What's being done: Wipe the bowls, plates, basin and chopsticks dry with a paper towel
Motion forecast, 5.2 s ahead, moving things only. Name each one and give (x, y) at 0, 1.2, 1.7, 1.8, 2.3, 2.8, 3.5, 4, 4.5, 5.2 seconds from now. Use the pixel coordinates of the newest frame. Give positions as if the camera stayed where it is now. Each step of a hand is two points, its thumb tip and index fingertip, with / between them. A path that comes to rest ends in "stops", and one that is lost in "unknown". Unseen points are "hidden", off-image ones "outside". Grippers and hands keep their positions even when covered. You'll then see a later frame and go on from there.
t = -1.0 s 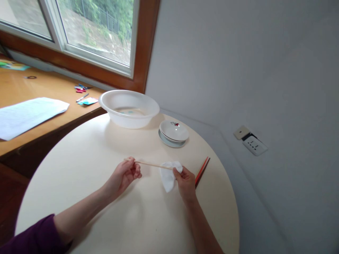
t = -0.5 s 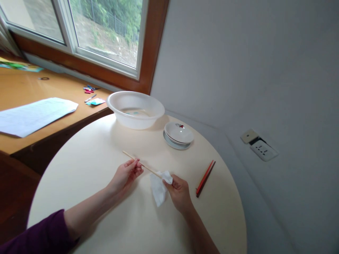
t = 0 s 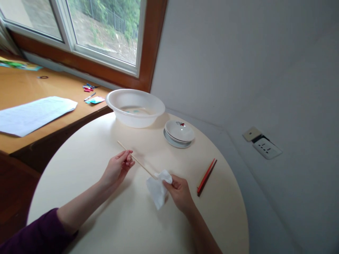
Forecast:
white paper towel: (158, 188) (163, 180) (160, 183) (161, 183) (170, 177) (170, 182) (176, 176) (179, 172) (177, 175) (159, 185)
light wooden chopstick: (137, 160) (146, 187) (146, 191) (147, 190) (153, 184) (149, 191) (147, 190) (147, 190) (148, 187) (149, 180)
left hand: (132, 151)/(133, 152) (156, 181)/(156, 186) (159, 188)/(148, 196) (159, 188)/(148, 197) (156, 187)/(155, 194) (155, 190)/(157, 198) (154, 185)/(156, 197) (155, 183)/(155, 194) (156, 185)/(155, 194) (154, 179)/(157, 183)
right hand: (163, 180)/(161, 185) (170, 173)/(161, 172) (153, 184)/(153, 183) (155, 182)/(155, 185) (166, 174)/(167, 180) (171, 180)/(171, 183) (173, 174)/(174, 178) (176, 171)/(174, 173) (174, 171)/(173, 173) (156, 186)/(157, 176)

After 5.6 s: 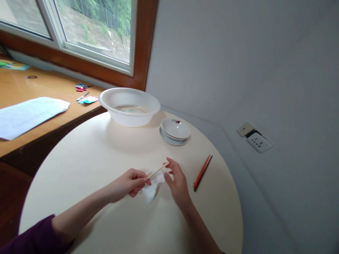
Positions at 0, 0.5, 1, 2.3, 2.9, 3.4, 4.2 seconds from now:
light wooden chopstick: (146, 179) (160, 173) (160, 167) (163, 166) (196, 167) (191, 171) (195, 172)
left hand: (153, 179)/(150, 186) (152, 176)/(147, 188) (143, 168)/(135, 179) (148, 192)/(154, 178) (146, 189)/(153, 179) stops
right hand: (163, 173)/(166, 159) (189, 162)/(187, 162) (189, 163)/(187, 158) (160, 169)/(157, 176) (192, 158)/(186, 155) (190, 160)/(191, 156) (193, 164)/(195, 164)

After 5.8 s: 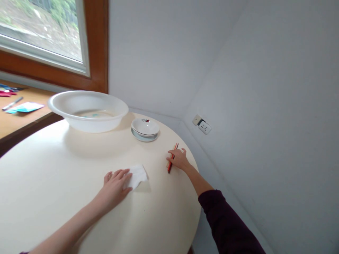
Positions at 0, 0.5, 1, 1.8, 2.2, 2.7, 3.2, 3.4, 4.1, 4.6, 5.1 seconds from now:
white paper towel: (137, 176) (137, 176) (133, 178) (183, 175) (180, 172) (184, 170) stops
left hand: (126, 185)/(131, 175) (126, 185)/(132, 176) (132, 188)/(134, 178) (126, 176)/(123, 182) (115, 170)/(117, 174) (105, 181)/(113, 159) (106, 182)/(113, 163) (106, 183)/(113, 163) (105, 180)/(113, 163) (103, 171)/(108, 165) (116, 161)/(119, 162)
right hand: (168, 157)/(168, 153) (167, 156)/(165, 153) (140, 181)/(135, 182) (190, 170)/(188, 167) (181, 161)/(178, 156) (131, 181)/(129, 161) unknown

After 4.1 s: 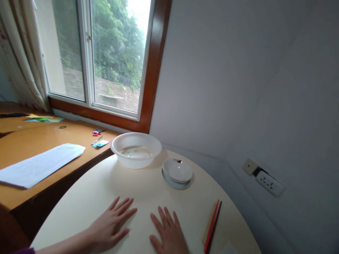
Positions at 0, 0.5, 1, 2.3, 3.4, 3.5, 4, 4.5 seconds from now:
bunch of red, brown and pale chopsticks: (213, 226) (213, 226) (213, 226) (210, 210) (166, 198) stops
left hand: (127, 231)/(139, 210) (128, 216)/(134, 210) (142, 208)/(144, 210) (144, 198)/(145, 200) (157, 210)/(154, 221) (157, 210)/(153, 223) stops
right hand: (150, 238)/(150, 215) (151, 235)/(151, 216) (211, 210)/(216, 216) (204, 196)/(200, 200) (158, 204)/(156, 210) stops

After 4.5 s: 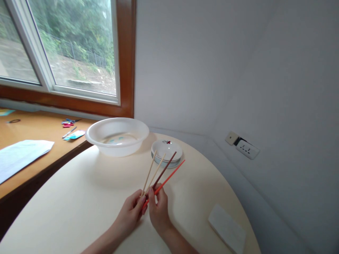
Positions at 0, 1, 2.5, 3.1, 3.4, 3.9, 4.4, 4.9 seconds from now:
bunch of red, brown and pale chopsticks: (158, 181) (158, 181) (138, 178) (158, 192) (159, 193) (156, 195) (160, 195) (161, 195)
left hand: (148, 196)/(143, 208) (149, 196)/(143, 205) (137, 196)/(130, 210) (149, 195)/(147, 210) (150, 213)/(150, 214) (146, 217)/(148, 215) (132, 180)/(124, 191) (121, 155)/(123, 142)
right hand: (151, 188)/(149, 193) (149, 189)/(147, 196) (154, 187)/(148, 187) (146, 192)/(147, 188) (149, 188)/(149, 198) (148, 186)/(148, 198) (155, 181)/(154, 200) (154, 182)/(156, 195)

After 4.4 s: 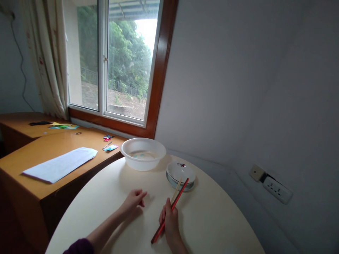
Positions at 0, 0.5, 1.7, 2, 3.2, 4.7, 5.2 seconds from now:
bunch of red, brown and pale chopsticks: (171, 210) (171, 210) (172, 214) (174, 208) (203, 189) (207, 186) (232, 208)
stacked white bowls with red motif: (181, 174) (181, 174) (181, 174) (181, 174) (181, 174) (191, 170) (210, 188)
white plastic basin: (144, 154) (144, 153) (136, 157) stops
left hand: (149, 191)/(142, 199) (143, 168)/(145, 158) (152, 188)/(151, 192) stops
right hand: (167, 197)/(164, 216) (167, 197)/(167, 212) (169, 199)/(165, 208) (169, 196)/(165, 205) (194, 179)/(194, 182) (198, 177)/(198, 179) (220, 195)/(219, 197)

